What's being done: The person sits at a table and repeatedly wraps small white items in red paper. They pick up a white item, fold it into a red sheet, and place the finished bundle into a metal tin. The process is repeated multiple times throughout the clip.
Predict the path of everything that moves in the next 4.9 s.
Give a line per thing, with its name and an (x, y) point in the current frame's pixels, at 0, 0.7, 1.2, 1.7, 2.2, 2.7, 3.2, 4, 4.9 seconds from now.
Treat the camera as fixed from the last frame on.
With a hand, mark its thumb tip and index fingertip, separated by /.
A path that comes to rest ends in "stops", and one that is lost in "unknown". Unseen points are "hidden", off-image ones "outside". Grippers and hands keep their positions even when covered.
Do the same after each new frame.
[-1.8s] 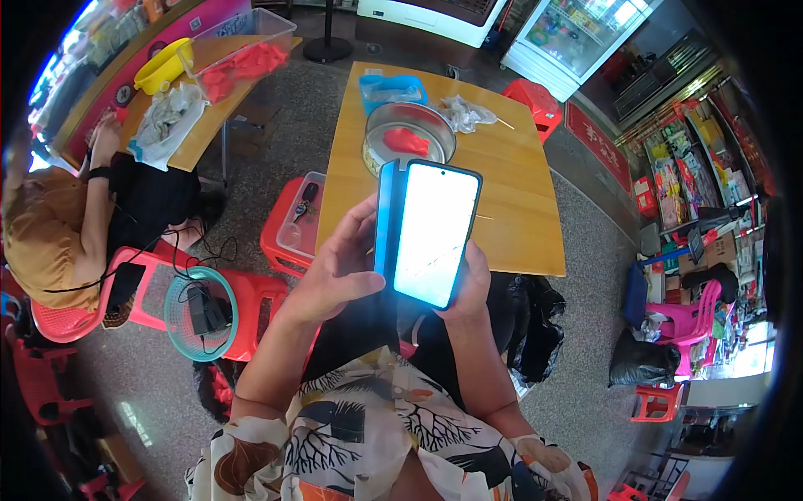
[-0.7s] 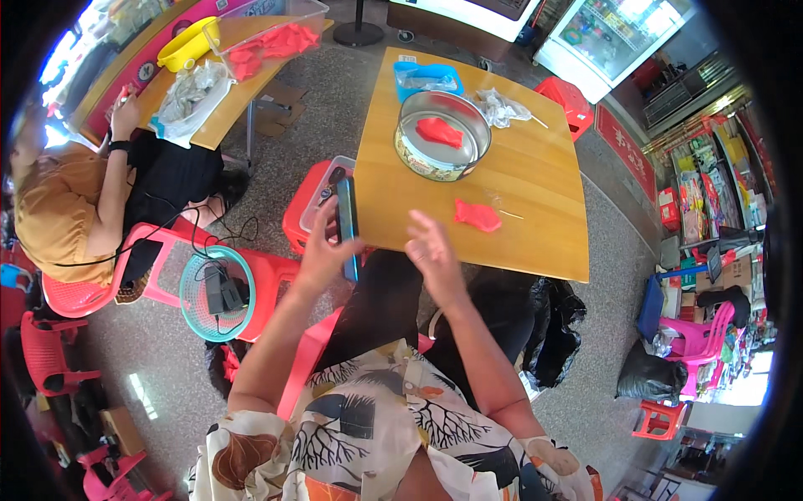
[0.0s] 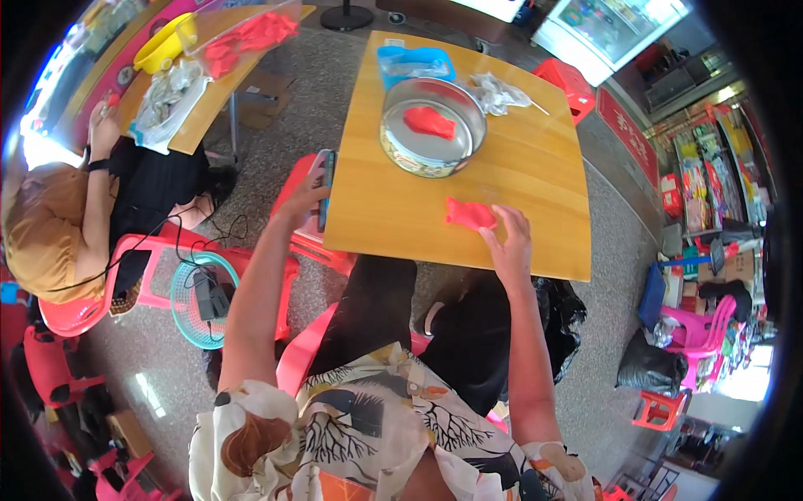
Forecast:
smartphone in blue flip case: (326, 190) hidden hidden hidden hidden (333, 206) (333, 206) (333, 206) hidden
red fish-shaped pouch (filled): (470, 214) (474, 215) (480, 221) (460, 231) (452, 266) (421, 308) (154, 311) hidden hidden
left hand: (333, 190)/(331, 172) (353, 180)/(350, 168) (353, 182)/(352, 172) (334, 153)/(337, 135) (429, 258)/(428, 239) (422, 319)/(430, 294) (159, 318)/(152, 302) (216, 395)/(207, 384) (417, 129)/(423, 120)
right hand: (486, 228)/(497, 208) (474, 226)/(485, 219) (480, 232)/(490, 222) (456, 243)/(468, 222) (454, 261)/(464, 247) (445, 289)/(454, 280) (444, 276)/(441, 265) (459, 266)/(458, 258) (523, 188)/(523, 185)

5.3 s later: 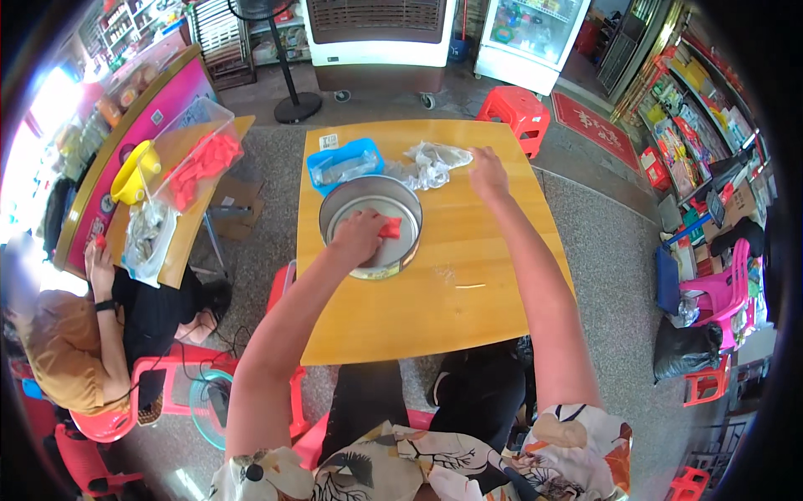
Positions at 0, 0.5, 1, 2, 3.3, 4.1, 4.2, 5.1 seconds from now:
small white sachet: (452, 157) (480, 177) (461, 283) (415, 310) (403, 308) (409, 342) (409, 343) (418, 335)
left hand: (378, 243)/(384, 224) (355, 235)/(364, 211) (440, 288)/(440, 254) (388, 305)/(389, 307) (382, 295)/(385, 294) (389, 346)/(395, 342) (387, 346)/(389, 343) (412, 346)/(416, 330)
right hand: (473, 165)/(470, 151) (484, 167)/(483, 168) (463, 252)/(458, 260) (434, 310)/(436, 298) (439, 293)/(440, 291) (435, 336)/(436, 334) (433, 333)/(435, 332) (425, 339)/(427, 324)

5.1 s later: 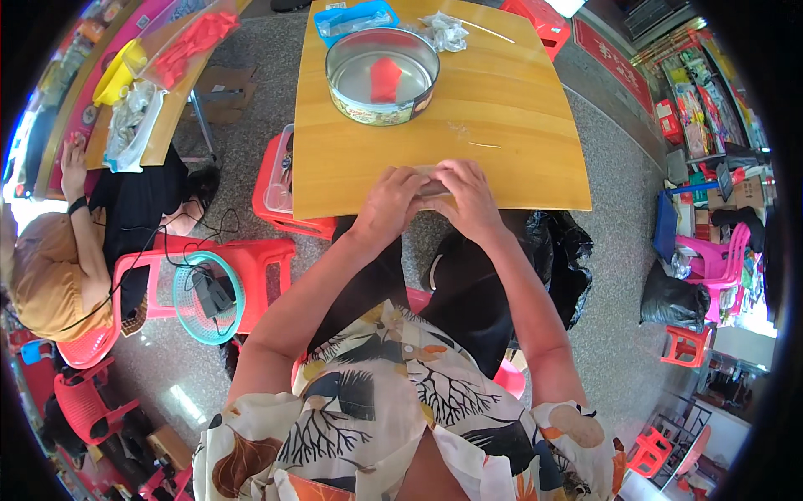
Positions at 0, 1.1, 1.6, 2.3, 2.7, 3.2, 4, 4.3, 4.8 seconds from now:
wooden toothpick: (484, 145) (481, 142) (458, 173) (451, 171) (446, 170) (447, 170) (449, 172) (446, 172) (441, 172)
left hand: (420, 201)/(427, 181) (433, 209)/(440, 177) (436, 211)/(444, 176) stops
right hand: (435, 193)/(439, 174) (495, 144)/(497, 142) (471, 171)/(470, 170) (467, 169)/(467, 169) (464, 173)/(464, 171) (465, 172)/(466, 170) (466, 172)/(470, 174) (466, 176)/(469, 176) (460, 179)/(463, 181)

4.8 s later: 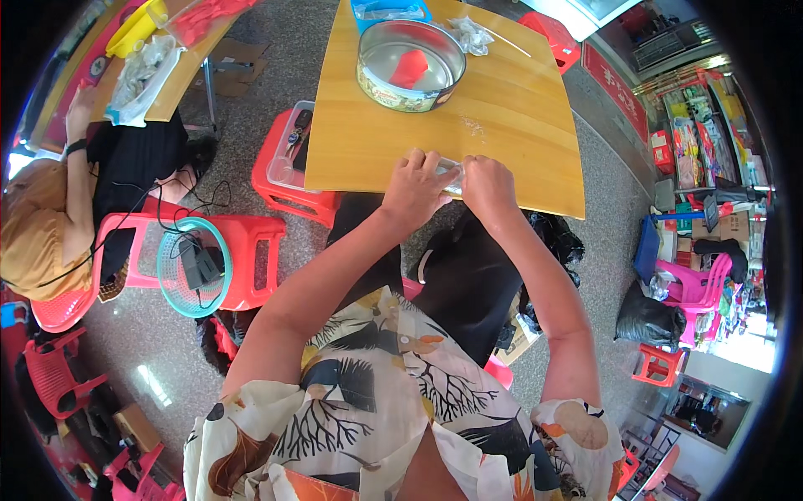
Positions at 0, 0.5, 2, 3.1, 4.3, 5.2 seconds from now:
red fish-shaped pouch (flat): (409, 69) (409, 69) (409, 69) (419, 62) (438, 139) (429, 155)
small white sachet: (450, 178) (450, 174) (446, 144) (501, 142) (479, 162) (463, 167)
wooden toothpick: (454, 162) (504, 151) hidden hidden (507, 156) (507, 156)
left hand: (445, 198)/(459, 171) (442, 199)/(453, 158) (434, 156)/(431, 151) (426, 76)/(415, 59) (446, 149)/(443, 128) (427, 157)/(421, 157)
right hand: (470, 172)/(471, 174) (506, 154)/(510, 148) (464, 146)/(466, 136) (509, 125)/(499, 127) (461, 152)/(466, 137) (442, 158)/(448, 152)

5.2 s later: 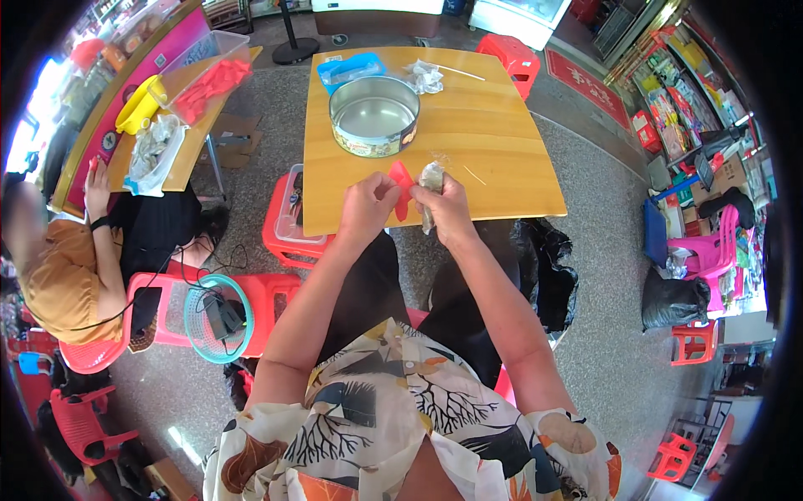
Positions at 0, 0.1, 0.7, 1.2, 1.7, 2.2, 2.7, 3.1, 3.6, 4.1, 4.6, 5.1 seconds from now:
red fish-shaped pouch (flat): (400, 189) (399, 192) (403, 187) (402, 194) (405, 204) (406, 213) (401, 218) (403, 221) (404, 212) (401, 213) (404, 224) (396, 226)
small white sachet: (430, 193) (425, 193) (423, 210) (426, 215) (425, 214) (426, 236) (424, 240) (426, 236) (424, 234) (425, 236) (425, 241) (418, 240)
left hand: (398, 191)/(394, 192) (398, 191)/(393, 192) (403, 197)/(402, 191) (404, 209)/(402, 205) (407, 214)/(400, 211) (399, 207)/(403, 198) (394, 209)/(403, 208) (398, 216)/(401, 216) (398, 220)/(391, 213) (400, 226)/(400, 223) (379, 226)/(381, 233) (116, 279)/(90, 272)
right hand: (410, 188)/(415, 183) (409, 189)/(412, 184) (412, 205)/(412, 195) (412, 198)/(416, 202) (416, 209)/(416, 202) (410, 211)/(408, 203) (411, 216)/(414, 213) (411, 214)/(414, 205) (411, 210)/(417, 208) (411, 215)/(410, 209) (412, 212)/(412, 210) (404, 210)/(406, 211)

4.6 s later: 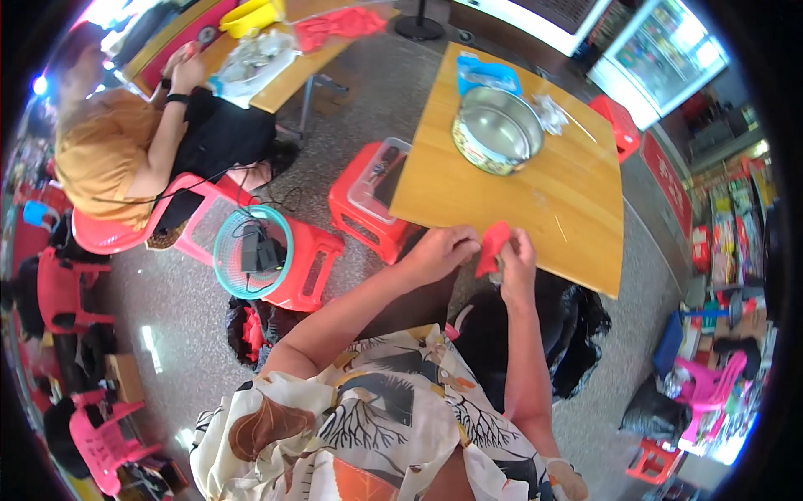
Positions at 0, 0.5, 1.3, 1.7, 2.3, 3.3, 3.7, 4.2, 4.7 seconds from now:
red fish-shaped pouch (flat): (492, 247) (484, 245) (492, 237) (483, 218) (479, 223) (494, 234) (493, 231) (490, 239) (490, 227)
small white sachet: (498, 269) (491, 265) (497, 260) (486, 246) (491, 248) (504, 256) (497, 258) (502, 257) (507, 231)
left hand: (469, 238)/(467, 245) (165, 170)/(140, 152) (556, 332)/(582, 321) (485, 230)/(486, 211) (484, 212)/(485, 210) (494, 247)/(497, 245) (491, 244)/(492, 242) (494, 253)/(489, 251) (489, 212)/(492, 208)
right hand: (499, 237)/(500, 236) (491, 232)/(492, 233) (495, 225)/(496, 226) (488, 214)/(489, 213) (488, 226)/(491, 222) (501, 232)/(498, 224) (500, 229)/(494, 231) (501, 233)/(498, 237) (500, 226)/(503, 231)

